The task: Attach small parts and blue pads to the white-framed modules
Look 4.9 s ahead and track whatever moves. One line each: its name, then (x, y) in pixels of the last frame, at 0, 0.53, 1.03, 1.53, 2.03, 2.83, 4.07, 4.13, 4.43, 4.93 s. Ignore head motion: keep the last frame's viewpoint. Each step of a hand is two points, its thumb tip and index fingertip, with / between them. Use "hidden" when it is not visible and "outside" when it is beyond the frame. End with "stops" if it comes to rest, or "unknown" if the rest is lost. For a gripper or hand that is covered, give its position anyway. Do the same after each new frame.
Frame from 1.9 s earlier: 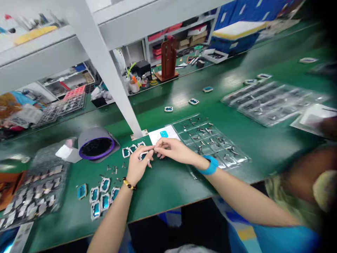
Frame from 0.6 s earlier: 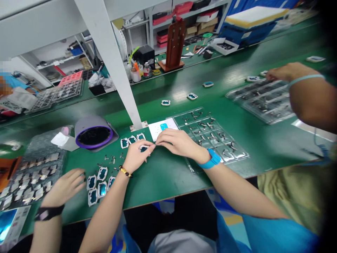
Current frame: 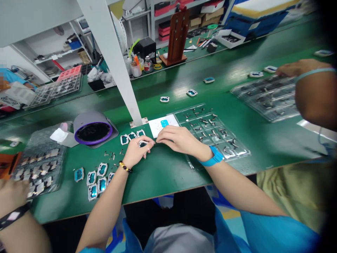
white-framed blue module: (143, 143) (143, 139) (143, 134) (146, 140) (148, 140) (152, 138) stops
left hand: (155, 143)/(153, 145) (160, 127)/(161, 130) (151, 136)/(150, 128) (157, 143)/(145, 136) (156, 144)/(149, 135) (154, 144)/(152, 134) stops
right hand: (160, 141)/(157, 144) (177, 114)/(174, 116) (163, 125)/(163, 126) (156, 136)/(158, 139) (154, 141)/(152, 143) (155, 140)/(155, 143) (156, 140)/(154, 142) (156, 140)/(155, 142) stops

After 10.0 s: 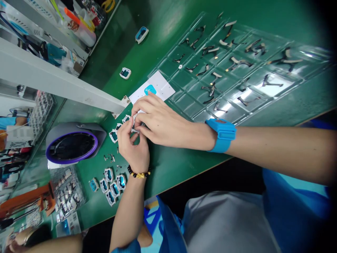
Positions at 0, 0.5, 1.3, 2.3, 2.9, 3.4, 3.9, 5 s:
white-framed blue module: (136, 122) (135, 125) (133, 123) hidden hidden (135, 115) (142, 134) (128, 139)
left hand: (140, 128)/(133, 119) (139, 130)/(132, 120) (143, 132)/(118, 117) unknown
right hand: (139, 122)/(138, 128) (138, 125)/(135, 131) (137, 126)/(136, 129) (133, 107)/(134, 110) (130, 101)/(137, 103) (137, 110)/(131, 113) (144, 132)/(143, 141) (133, 118)/(137, 123)

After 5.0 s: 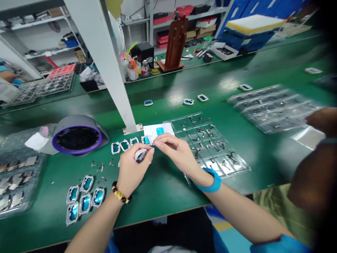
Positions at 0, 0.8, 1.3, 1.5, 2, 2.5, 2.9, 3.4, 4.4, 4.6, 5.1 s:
white-framed blue module: (140, 155) (144, 147) hidden hidden hidden hidden hidden hidden hidden hidden hidden
white-framed blue module: hidden hidden hidden hidden (107, 119) (159, 138) (162, 143) stops
white-framed blue module: (189, 102) (189, 102) (189, 102) (189, 102) (189, 102) (189, 102) (189, 102) (189, 102) (172, 105) (169, 109) (150, 156)
left hand: (151, 150)/(151, 152) (152, 144)/(153, 145) unknown
right hand: (156, 143)/(156, 147) (162, 138)/(162, 140) (167, 135)/(166, 137) (167, 132)/(166, 135) (167, 133)/(165, 135) (178, 125)/(175, 127) (184, 122)/(182, 124) (189, 119)/(186, 121) (211, 109)/(204, 112) (211, 109)/(204, 112) (207, 111)/(201, 114)

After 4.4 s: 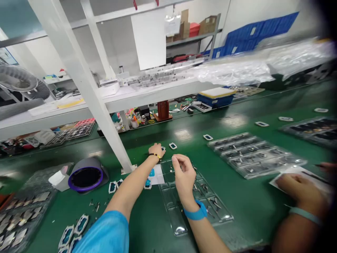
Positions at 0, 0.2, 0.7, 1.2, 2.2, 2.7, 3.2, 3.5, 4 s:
white-framed blue module: hidden hidden hidden hidden (120, 180) (133, 178) (134, 175) stops
white-framed blue module: (163, 149) (158, 153) (139, 195) (140, 196) (140, 196) (140, 196) (140, 196) hidden hidden
white-framed blue module: (173, 146) (173, 146) (173, 146) (171, 147) (151, 200) (151, 200) hidden hidden hidden
left hand: (166, 151)/(162, 147) (159, 159)/(157, 149) (141, 195)/(149, 185) (174, 151)/(172, 144) (116, 170)/(128, 170) (134, 187)/(135, 173) (135, 183)/(131, 174) stops
right hand: (175, 158)/(173, 159) (173, 158)/(172, 159) (170, 160)/(169, 161) (180, 156)/(179, 157) (122, 183)/(122, 186) (132, 179)/(134, 181) (138, 178)/(136, 179) (137, 178)/(135, 181) (136, 178)/(134, 181)

